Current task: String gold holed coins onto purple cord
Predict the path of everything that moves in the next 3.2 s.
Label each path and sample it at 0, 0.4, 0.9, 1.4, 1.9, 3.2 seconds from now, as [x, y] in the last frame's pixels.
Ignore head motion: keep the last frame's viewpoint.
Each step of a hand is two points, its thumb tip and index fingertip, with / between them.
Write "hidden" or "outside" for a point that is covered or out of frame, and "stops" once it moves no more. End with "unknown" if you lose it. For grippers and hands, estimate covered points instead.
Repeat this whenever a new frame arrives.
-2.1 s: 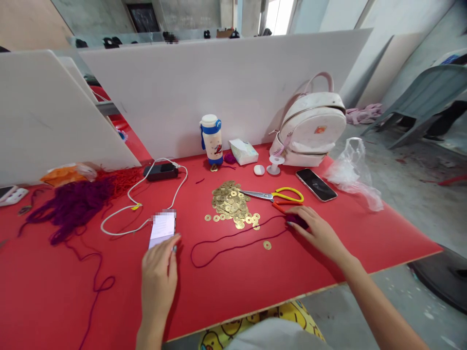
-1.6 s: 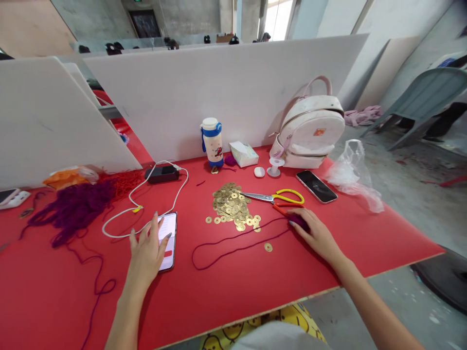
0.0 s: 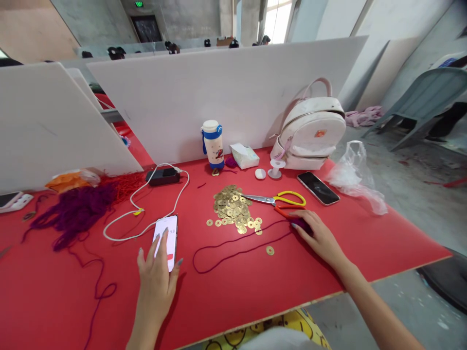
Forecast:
small purple yarn ball: [301, 226] [307, 227] [307, 239] [309, 240] [311, 229] [311, 234]
left hand: [177, 258]/[167, 233] [231, 291]/[225, 260] [224, 291]/[218, 263] [228, 270]/[223, 244] [222, 274]/[214, 249] [220, 272]/[211, 248]
right hand: [295, 224]/[290, 216] [302, 218]/[300, 221] [282, 202]/[282, 198] [307, 245]/[299, 235] [305, 227]/[300, 223] [285, 210]/[287, 209]

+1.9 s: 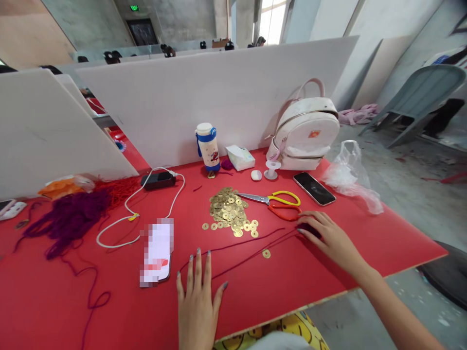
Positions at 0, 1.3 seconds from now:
right hand: [302, 229]/[297, 226] [282, 212]/[284, 211]

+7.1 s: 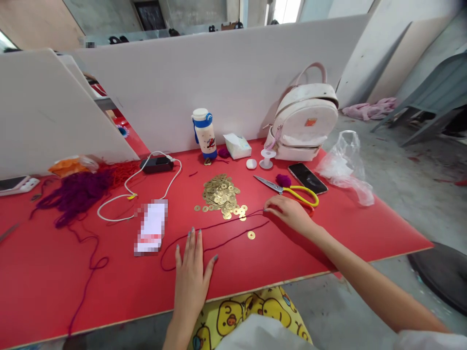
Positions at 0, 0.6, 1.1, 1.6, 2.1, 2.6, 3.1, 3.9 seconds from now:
length of purple cord: [219, 234] [219, 243] stops
left hand: [212, 255]/[202, 231] [233, 195]/[234, 196] [225, 192]/[233, 188] [227, 193]/[232, 191] [225, 192]/[225, 181] [230, 194]/[230, 195] stops
right hand: [267, 207]/[266, 211] [239, 191]/[238, 191] [235, 198]/[229, 191] [235, 201]/[230, 196] [235, 201]/[230, 197] [240, 192]/[239, 194] stops

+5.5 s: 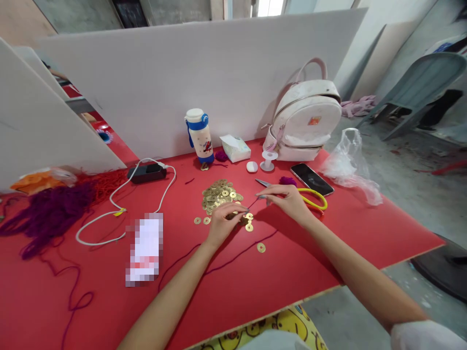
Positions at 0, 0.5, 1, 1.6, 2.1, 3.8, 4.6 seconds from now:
length of purple cord: [228, 262] [232, 257] [243, 229] [240, 200] [245, 196] [243, 192] [249, 199]
gold holed coin: [244, 211] [256, 230] [247, 219] [205, 205] [198, 206] [197, 204] [218, 215]
left hand: [245, 211]/[248, 213] [259, 230]/[260, 232] [247, 218]/[249, 218] [207, 204]/[207, 208] [196, 203]/[195, 205] [197, 203]/[192, 204] [220, 214]/[215, 215]
right hand: [263, 196]/[257, 196] [280, 229]/[277, 233] [276, 206]/[275, 210] [279, 172]/[279, 175] [294, 167]/[296, 168] [302, 167]/[302, 166] [223, 217]/[223, 221]

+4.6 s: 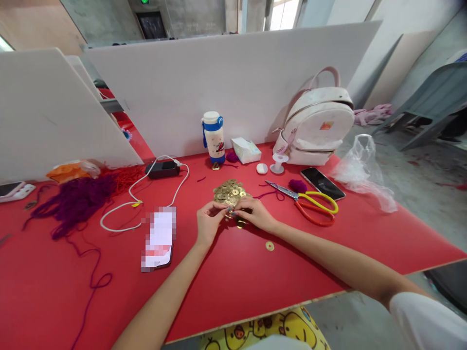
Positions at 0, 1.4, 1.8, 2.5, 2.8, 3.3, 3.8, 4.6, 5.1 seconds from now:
length of purple cord: [260, 196] [268, 192] [269, 194] [268, 195] [269, 195] [245, 206] [241, 206] [247, 208] [248, 228]
gold holed coin: [228, 210] [230, 211] [227, 208] [230, 210] [228, 209] [231, 212] [227, 208] [230, 219] [221, 263]
left hand: [231, 208]/[226, 210] [234, 210]/[226, 211] [229, 206]/[222, 208] [232, 210]/[225, 209] [230, 208]/[223, 208] [231, 213]/[230, 213] [226, 209]/[231, 208] [235, 218]/[231, 221] [222, 255]/[220, 258]
right hand: [233, 211]/[233, 216] [242, 210]/[240, 211] [237, 220]/[235, 222] [236, 214]/[236, 218] [241, 207]/[236, 209] [246, 203]/[243, 203] [248, 199]/[250, 205] [262, 185]/[265, 198] [287, 167]/[284, 181]

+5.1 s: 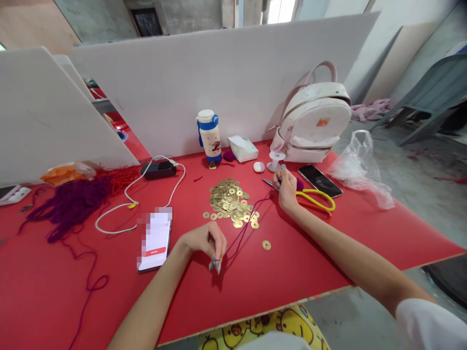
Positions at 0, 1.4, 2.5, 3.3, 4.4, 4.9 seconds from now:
length of purple cord: [244, 228] [236, 229] stops
gold holed coin: [217, 264] [238, 214] [230, 210] [231, 213] stops
left hand: [217, 257]/[216, 259] [237, 215]/[238, 212] [228, 210]/[229, 207] [229, 213]/[231, 210] [234, 214]/[233, 213] [237, 216]/[236, 214]
right hand: [284, 165]/[281, 179] [238, 205]/[244, 211] [238, 206]/[238, 206] [235, 211]/[236, 212] [235, 211]/[238, 214] [234, 213]/[237, 215]

